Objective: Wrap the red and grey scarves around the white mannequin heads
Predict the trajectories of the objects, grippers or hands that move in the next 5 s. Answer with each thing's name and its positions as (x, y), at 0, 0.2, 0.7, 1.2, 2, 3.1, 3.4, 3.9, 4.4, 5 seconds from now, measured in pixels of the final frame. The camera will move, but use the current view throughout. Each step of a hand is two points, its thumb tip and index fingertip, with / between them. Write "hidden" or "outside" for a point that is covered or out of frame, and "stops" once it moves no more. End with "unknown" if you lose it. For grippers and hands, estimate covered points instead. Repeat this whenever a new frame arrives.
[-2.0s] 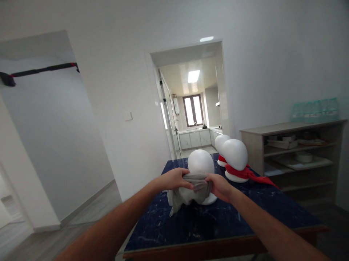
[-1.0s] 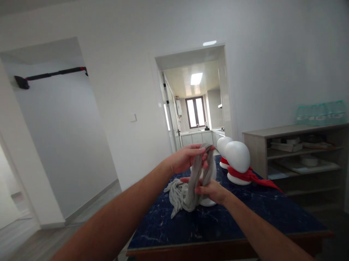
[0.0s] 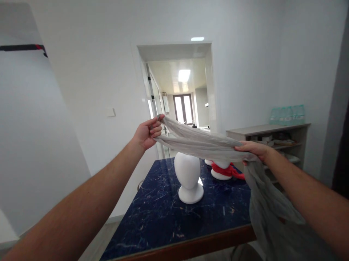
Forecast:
grey scarf: (229, 150) (228, 158) (229, 148) (213, 160) (210, 193) (209, 194) (210, 194) (198, 197) (198, 203) (208, 201)
left hand: (158, 118)/(162, 116) (160, 126)/(162, 124) (154, 130)/(152, 131) (159, 141)/(160, 140) (165, 191)/(164, 192) (199, 193)/(198, 188) (201, 190)/(200, 187) (196, 194)/(195, 188) unknown
right hand: (234, 150)/(231, 150) (235, 159)/(229, 160) (234, 148)/(239, 155) (214, 141)/(214, 144) (204, 178)/(202, 179) (202, 201)/(196, 200) (192, 200)/(193, 198) (206, 192)/(203, 190) (204, 211)/(195, 195) (215, 197)/(214, 199)

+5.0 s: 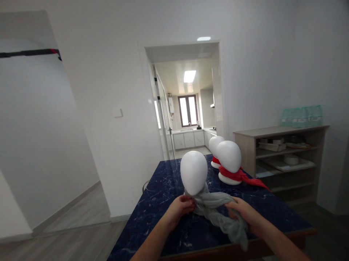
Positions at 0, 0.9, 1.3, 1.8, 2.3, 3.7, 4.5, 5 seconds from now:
grey scarf: (217, 207) (227, 189) (233, 193) (248, 193) (260, 205) stops
white mannequin head: (194, 175) (194, 177) (194, 177) (219, 185) (264, 185) (259, 182) stops
left hand: (195, 203)/(192, 199) (198, 203)/(190, 184) (199, 208)/(192, 186) (215, 224)/(212, 190) (253, 238)/(247, 199) (196, 191)/(198, 190) (193, 194)/(195, 194) (191, 195)/(194, 194)
right hand: (225, 204)/(223, 206) (256, 192)/(255, 187) (221, 205)/(218, 189) (217, 201)/(226, 189) (264, 200)/(277, 190) (196, 202)/(191, 195) stops

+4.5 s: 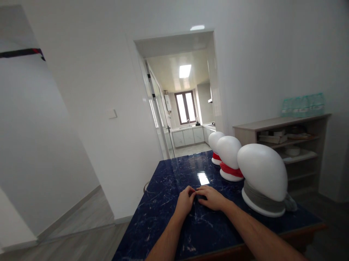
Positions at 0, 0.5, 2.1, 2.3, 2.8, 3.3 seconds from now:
grey scarf: (264, 202) (264, 202) (264, 202) (264, 202) (260, 195) (237, 189)
white mannequin head: (263, 178) (263, 178) (263, 178) (263, 178) (225, 174) (187, 169)
left hand: (194, 193)/(196, 193) (192, 195)/(195, 194) (219, 198)/(220, 182) (252, 199)/(238, 174) (222, 190)/(207, 173) (185, 178)/(176, 170)
right hand: (199, 202)/(193, 195) (200, 201)/(192, 194) (323, 193)/(309, 188) (307, 179)/(295, 171) (241, 182)/(243, 172) (199, 171)/(198, 163)

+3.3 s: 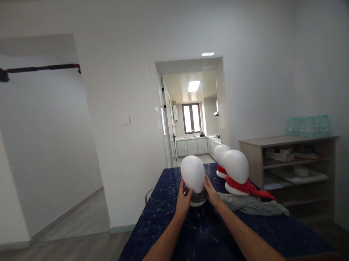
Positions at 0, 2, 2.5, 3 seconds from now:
grey scarf: (243, 204) (256, 225) (256, 231) (239, 230)
left hand: (191, 187)/(182, 178) (191, 216)/(191, 204) (209, 236)/(211, 232) unknown

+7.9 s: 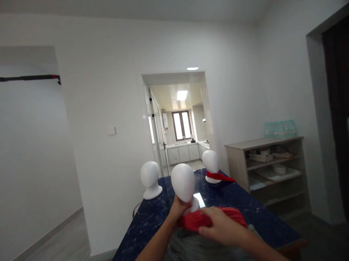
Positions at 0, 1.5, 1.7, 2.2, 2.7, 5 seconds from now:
white mannequin head: (184, 186) (143, 194) stops
white mannequin head: (212, 165) (212, 165) (212, 165) (212, 165) (213, 165) (185, 186)
left hand: (192, 202)/(182, 189) (146, 212)/(138, 209) (157, 226)/(153, 221) (176, 210)/(182, 213) (174, 209)/(180, 217) (184, 216)/(172, 198)
right hand: (203, 230)/(199, 211) (249, 210)/(251, 216) (244, 209)/(249, 214) (223, 182)/(224, 177) (218, 179)/(220, 176) unknown

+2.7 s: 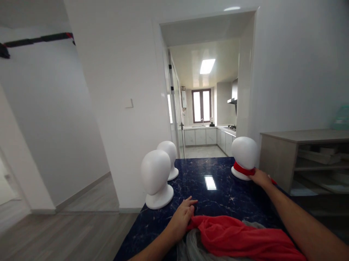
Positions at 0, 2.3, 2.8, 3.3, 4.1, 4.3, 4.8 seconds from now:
white mannequin head: (245, 157) (207, 177) (207, 178) (207, 176) (130, 218) (128, 219) (126, 221)
bright red scarf: (247, 171) hidden outside (250, 233) (231, 231) stops
left hand: (193, 205)/(200, 214) (204, 212)/(190, 187) (209, 209)/(197, 188) (217, 200)/(202, 184) (131, 253)/(130, 226) (129, 254)/(131, 222) unknown

